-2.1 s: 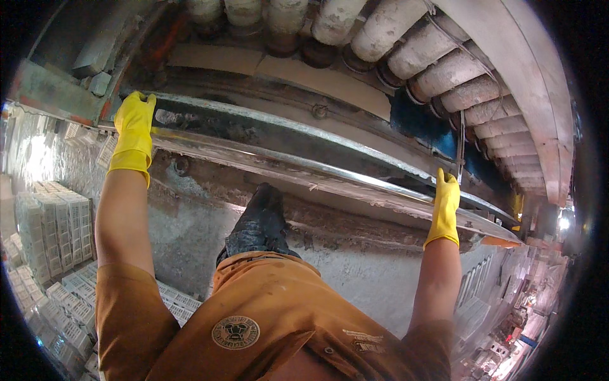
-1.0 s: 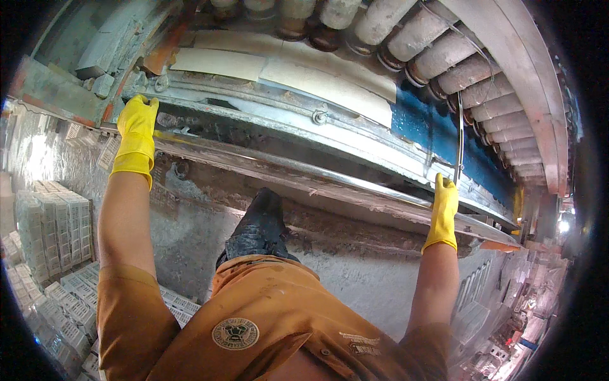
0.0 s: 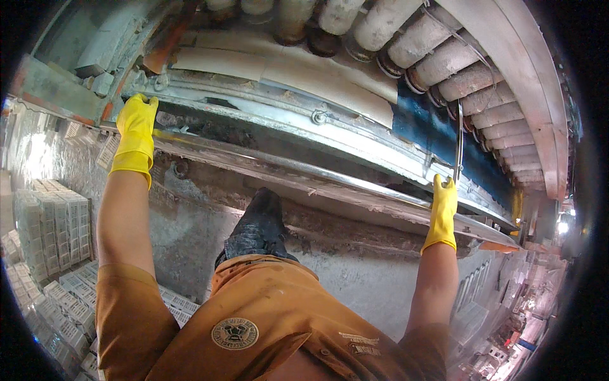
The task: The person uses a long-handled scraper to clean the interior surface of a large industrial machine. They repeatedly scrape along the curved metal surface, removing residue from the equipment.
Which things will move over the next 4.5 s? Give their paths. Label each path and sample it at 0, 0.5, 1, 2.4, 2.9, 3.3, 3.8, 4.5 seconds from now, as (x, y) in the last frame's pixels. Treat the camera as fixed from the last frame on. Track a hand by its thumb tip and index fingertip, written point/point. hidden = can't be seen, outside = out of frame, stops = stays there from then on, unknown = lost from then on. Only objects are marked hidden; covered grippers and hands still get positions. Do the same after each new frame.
long metal bar: (309, 137) (307, 134) (306, 130) (338, 130) (336, 144) (333, 142) (328, 145) (324, 150)
left hand: (154, 98)/(143, 101) (154, 95)/(143, 98) (153, 94)/(142, 97) (175, 91)/(160, 91) (174, 103)/(162, 105) (172, 102)/(161, 105) (172, 105)/(160, 107) (172, 112)/(161, 116)
right hand: (437, 175)/(449, 179) (436, 173)/(451, 176) (435, 169)/(451, 171) (454, 166)/(466, 169) (449, 175)/(457, 181) (444, 175)/(454, 181) (442, 178)/(452, 183) (443, 183)/(452, 188)

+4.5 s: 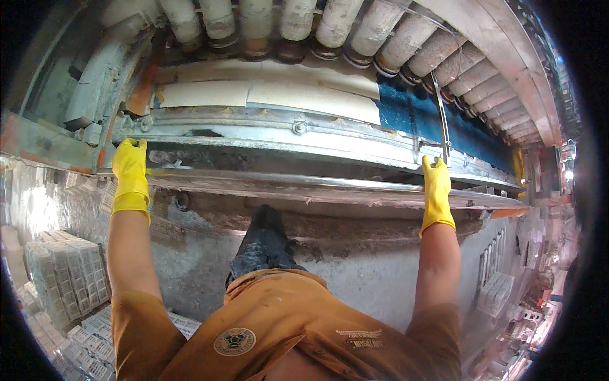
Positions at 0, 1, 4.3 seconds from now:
left hand: (143, 139)/(134, 145) (137, 125)/(117, 119) (162, 122)/(150, 118)
right hand: (425, 156)/(436, 160) (399, 162)/(405, 156) unknown

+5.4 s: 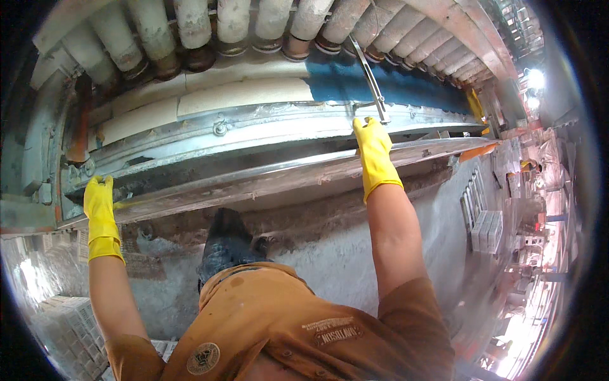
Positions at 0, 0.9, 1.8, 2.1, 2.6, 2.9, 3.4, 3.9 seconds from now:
right hand: (356, 120)/(367, 123) (355, 124)/(371, 120) (354, 126)/(369, 123) (353, 124)/(363, 131) (354, 123)/(369, 122) (353, 123)/(368, 123) (354, 119)/(367, 120) (342, 131)/(348, 125)

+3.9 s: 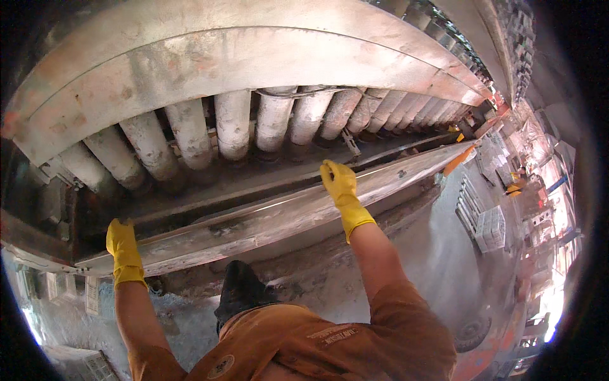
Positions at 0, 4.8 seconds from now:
long metal bar: (233, 190) (240, 228)
left hand: (128, 219)/(120, 222) (133, 261)/(123, 263)

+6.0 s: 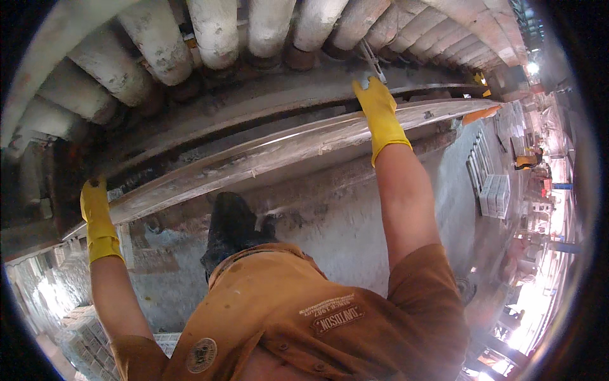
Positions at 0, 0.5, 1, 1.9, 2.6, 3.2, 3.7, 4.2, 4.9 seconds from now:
long metal bar: (219, 120) (208, 134) (218, 132) (226, 161) (219, 162) (223, 166) (234, 143) (238, 147) (206, 132)
left hand: (100, 175)/(94, 180) (98, 178)/(92, 182) (100, 182)/(94, 187) (110, 207)/(102, 210) (112, 204)/(105, 208) (111, 203)/(104, 207) (110, 199)/(100, 199) (103, 202)/(97, 204) (90, 183)/(85, 187)
right hand: (355, 82)/(370, 83) (356, 83)/(369, 83) (353, 89)/(371, 85) (369, 105)/(381, 103) (375, 104)/(385, 103) (370, 115)/(372, 110) (533, 122)/(530, 103) unknown

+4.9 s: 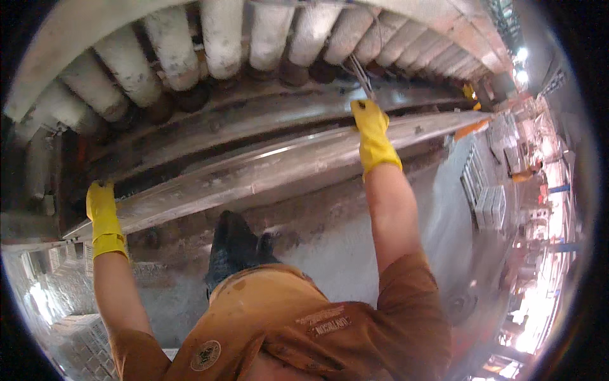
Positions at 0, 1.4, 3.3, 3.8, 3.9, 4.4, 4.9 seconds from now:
long metal bar: (221, 140) (235, 141) (245, 194) (247, 207) (248, 210) (240, 201) (244, 187)
left hand: (108, 178)/(101, 182) (115, 187)/(109, 191) (131, 237)/(122, 239) (137, 251)/(127, 253) (138, 255)/(128, 256) (132, 247)/(122, 249) (133, 220)/(123, 222)
right hand: (354, 102)/(359, 104) (386, 126)/(383, 109) unknown

